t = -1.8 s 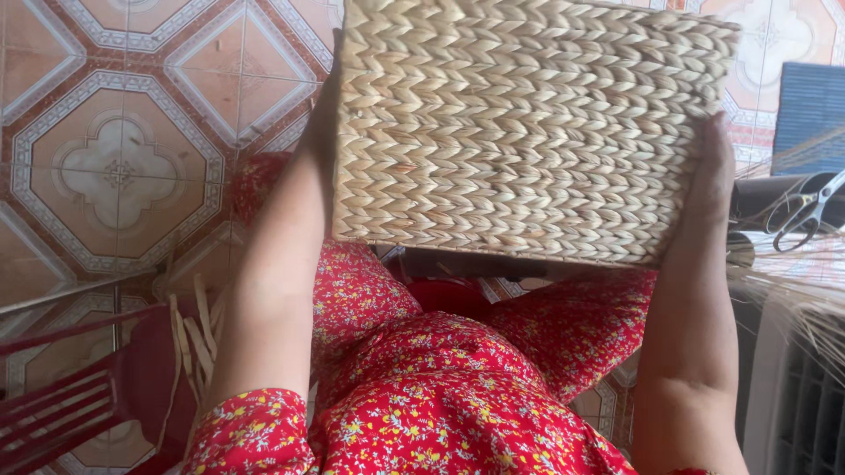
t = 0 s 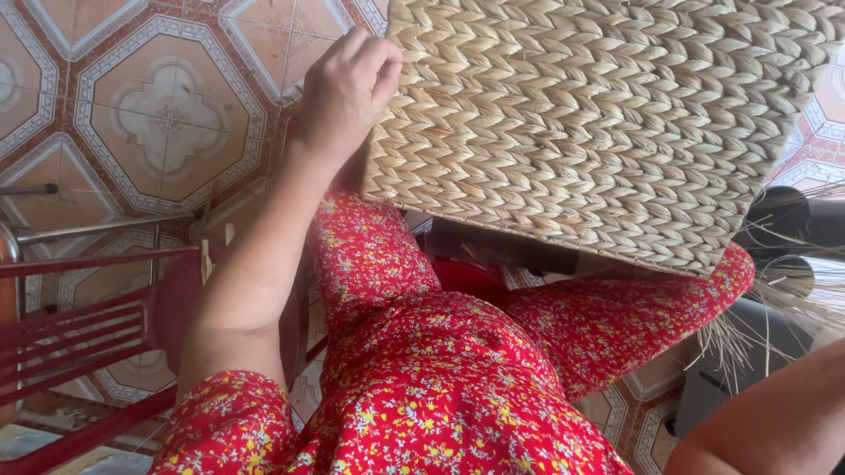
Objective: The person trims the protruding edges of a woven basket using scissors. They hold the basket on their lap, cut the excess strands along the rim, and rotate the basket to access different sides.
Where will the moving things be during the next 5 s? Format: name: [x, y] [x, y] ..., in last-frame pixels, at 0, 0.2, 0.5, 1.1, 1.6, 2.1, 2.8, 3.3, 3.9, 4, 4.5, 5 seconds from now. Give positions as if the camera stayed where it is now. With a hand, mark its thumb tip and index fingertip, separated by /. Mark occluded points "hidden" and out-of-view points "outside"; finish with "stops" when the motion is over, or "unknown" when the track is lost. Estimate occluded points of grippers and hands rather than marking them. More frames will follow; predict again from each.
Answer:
woven rectangular basket: [588, 121] [583, 126] [584, 129] [578, 123] [602, 118] [580, 115] [585, 96] [570, 112] [560, 102] [560, 99] [548, 102] [498, 97]
metal scissors: hidden hidden [514, 125] [456, 99] [704, 77] [823, 117] [765, 155] [734, 176] [724, 168] [727, 164] [747, 191] [802, 261]
left hand: [393, 60]/[386, 65] [394, 54]/[386, 64] [400, 55]/[388, 63] [395, 55]/[384, 58] [337, 15]/outside outside outside [409, 43]/[415, 17] [393, 51]/[401, 28] [395, 47]/[401, 23] [387, 44]/[384, 13] [326, 100]/[330, 80]

